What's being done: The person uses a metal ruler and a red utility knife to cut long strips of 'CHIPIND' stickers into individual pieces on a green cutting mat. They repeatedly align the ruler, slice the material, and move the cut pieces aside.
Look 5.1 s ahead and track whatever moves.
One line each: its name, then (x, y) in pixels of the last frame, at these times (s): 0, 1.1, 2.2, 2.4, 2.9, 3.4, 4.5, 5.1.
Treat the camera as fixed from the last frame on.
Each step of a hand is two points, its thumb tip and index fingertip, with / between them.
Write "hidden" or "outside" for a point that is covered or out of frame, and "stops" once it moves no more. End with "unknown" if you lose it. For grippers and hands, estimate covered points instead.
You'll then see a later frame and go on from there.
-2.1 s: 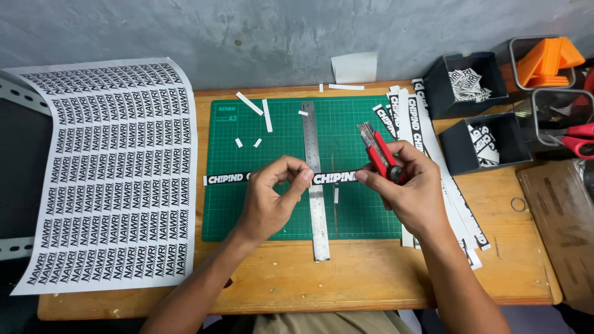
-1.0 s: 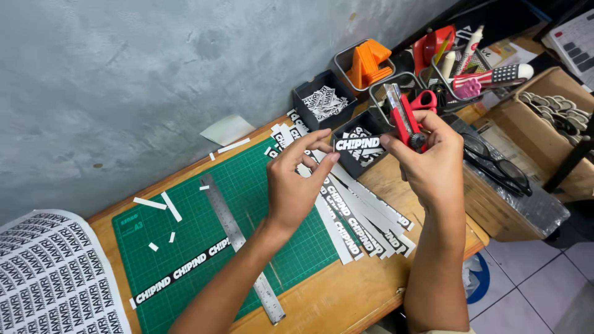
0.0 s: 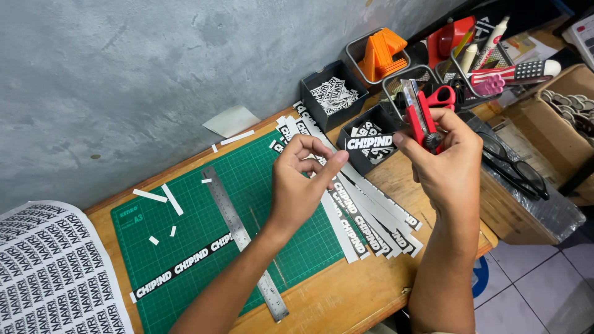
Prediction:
red utility knife: (420, 117) (352, 145) (265, 202) (259, 207) (248, 220) (248, 218) (251, 217) (250, 214)
CHIPIND sticker strip: (184, 265) (184, 265) (212, 255) (213, 255) (221, 252) (217, 254) (212, 257) (207, 258)
left hand: (347, 156)/(330, 155) (276, 212)/(283, 226) (236, 261)/(210, 227) (221, 265)/(208, 231) (218, 253)/(188, 223) (257, 275)/(223, 230) (247, 281)/(218, 231) (244, 270)/(214, 228)
right hand: (396, 136)/(410, 118) (334, 160)/(334, 145) (274, 221)/(269, 206) (270, 225)/(264, 212) (252, 234)/(255, 223) (251, 233)/(256, 222) (255, 231)/(258, 222) (254, 225)/(258, 216)

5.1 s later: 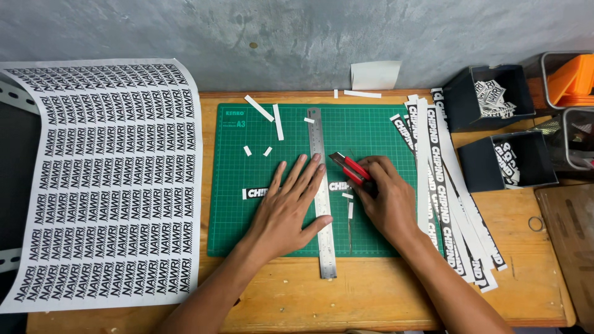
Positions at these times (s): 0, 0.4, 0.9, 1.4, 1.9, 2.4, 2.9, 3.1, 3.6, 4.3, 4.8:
red utility knife: (354, 171) (358, 170) (367, 169) (370, 168) (383, 161) (385, 159) (383, 160) (383, 160) (382, 161) (382, 162) (390, 157)
right hand: (351, 183)/(361, 177) (354, 186)/(362, 176) (364, 187)/(368, 176) (369, 184)/(375, 172) (375, 179)/(381, 170) (373, 177)/(383, 170) (372, 177)/(382, 170) (372, 179)/(382, 171) (373, 179)/(381, 170) (373, 180)/(381, 171) (374, 174)/(388, 159)

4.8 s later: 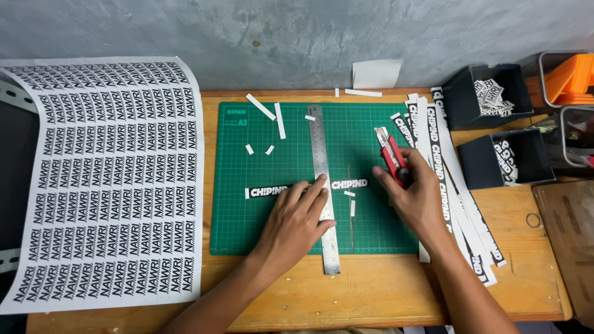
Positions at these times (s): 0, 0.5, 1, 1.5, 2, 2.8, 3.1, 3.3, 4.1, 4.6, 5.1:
red utility knife: (392, 155) (342, 198) (336, 198) (334, 197) (343, 215) (383, 228) (382, 229) (392, 228) (557, 195) (544, 205) (382, 204)
single CHIPIND sticker: hidden hidden hidden hidden hidden (346, 220) (348, 215) (361, 211) (534, 162) (537, 158) hidden
left hand: (336, 221)/(325, 192) (329, 227)/(324, 195) (327, 227)/(323, 197) (321, 226)/(322, 196) (326, 226)/(321, 198) (334, 230)/(340, 224) (336, 230)/(347, 219) (348, 232)/(360, 213) (493, 193)/(535, 156) (431, 184)/(446, 165) (299, 194)/(292, 150)
right hand: (376, 172)/(389, 157) (346, 221)/(342, 182) (341, 225)/(339, 187) (341, 224)/(336, 185) (351, 240)/(341, 194) (397, 249)/(378, 213) (396, 248)/(371, 215) (404, 247)/(378, 212) (561, 218)/(562, 175) (540, 223)/(540, 181) (398, 225)/(382, 191)

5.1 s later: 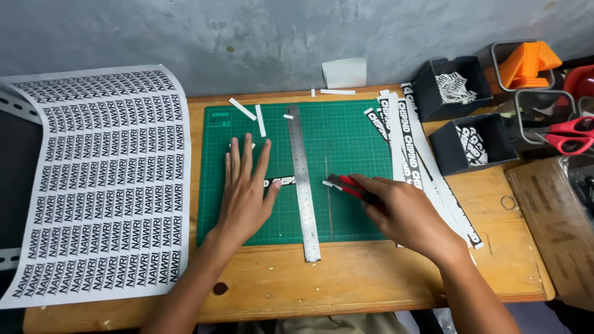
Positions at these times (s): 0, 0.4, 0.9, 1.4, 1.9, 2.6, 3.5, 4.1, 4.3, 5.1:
red utility knife: (353, 188) (336, 174) (341, 167) (330, 162) (325, 154) (325, 172) (329, 177) (356, 157) (353, 158) (352, 161)
CHIPIND sticker strip: (274, 183) (271, 182) (288, 186) (296, 188) (301, 181) (310, 178) stops
left hand: (277, 184)/(267, 143) (282, 181)/(268, 138) (296, 180)/(274, 137) (279, 179)/(266, 139) (288, 177)/(264, 135) (317, 212)/(305, 166) (310, 208)/(299, 160) stops
right hand: (368, 207)/(353, 177) (339, 192)/(333, 162) (339, 182)/(341, 154) (324, 185)/(333, 148) (322, 179)/(329, 144) (327, 186)/(327, 164) (331, 193)/(328, 169) (352, 171)/(356, 148) stops

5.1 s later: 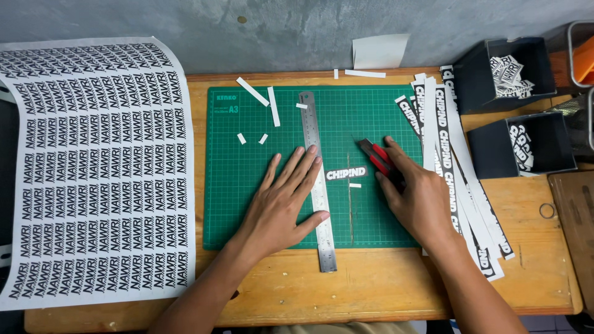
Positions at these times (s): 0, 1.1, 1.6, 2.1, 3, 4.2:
red utility knife: (381, 161) (380, 163) (378, 162) (378, 161) (378, 161) (335, 194)
left hand: (330, 214)/(322, 160) (329, 214)/(321, 159) (328, 216)/(319, 159) (328, 217)/(318, 159) (327, 216)/(316, 161) (325, 217)/(315, 172)
right hand: (381, 177)/(384, 150) (380, 177)/(384, 150) (380, 179)/(384, 152) (376, 178)/(381, 151) (376, 179)/(381, 150) (339, 216)/(333, 177)

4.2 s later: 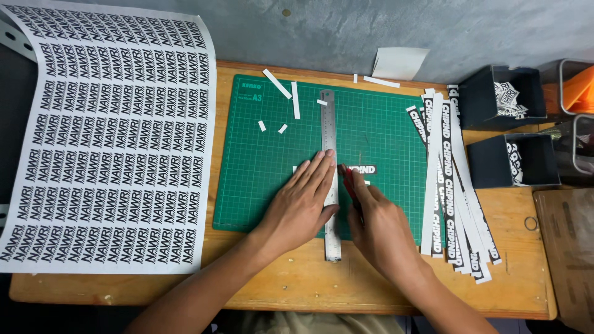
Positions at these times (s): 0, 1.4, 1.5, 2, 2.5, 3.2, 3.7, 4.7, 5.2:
red utility knife: (351, 186) (392, 215) (398, 213) (536, 207) outside (395, 186) (379, 172) (362, 178) (362, 180)
metal ruler: (330, 174) (329, 174) (331, 175) (331, 175) (331, 175) (331, 175) (331, 175) (327, 179) (320, 182)
CHIPIND sticker strip: (337, 170) (337, 170) (337, 170) (337, 170) (337, 170) (313, 171) (327, 174) (345, 169) (345, 169)
single CHIPIND sticker: hidden (361, 194) (367, 192) (515, 167) (542, 159) hidden hidden hidden hidden
left hand: (337, 209)/(334, 164) (346, 216)/(364, 195) (351, 216)/(373, 194) (453, 187)/(520, 168) (479, 173)/(534, 145) (308, 167)/(307, 115) (308, 169)/(297, 113) (333, 202)/(335, 155) (328, 207)/(325, 157)
right hand: (353, 207)/(350, 170) (403, 231)/(383, 199) (403, 233)/(393, 203) (529, 226)/(537, 191) outside (405, 208)/(394, 173) (385, 193)/(382, 162) (364, 196)/(363, 163) (364, 197)/(363, 165)

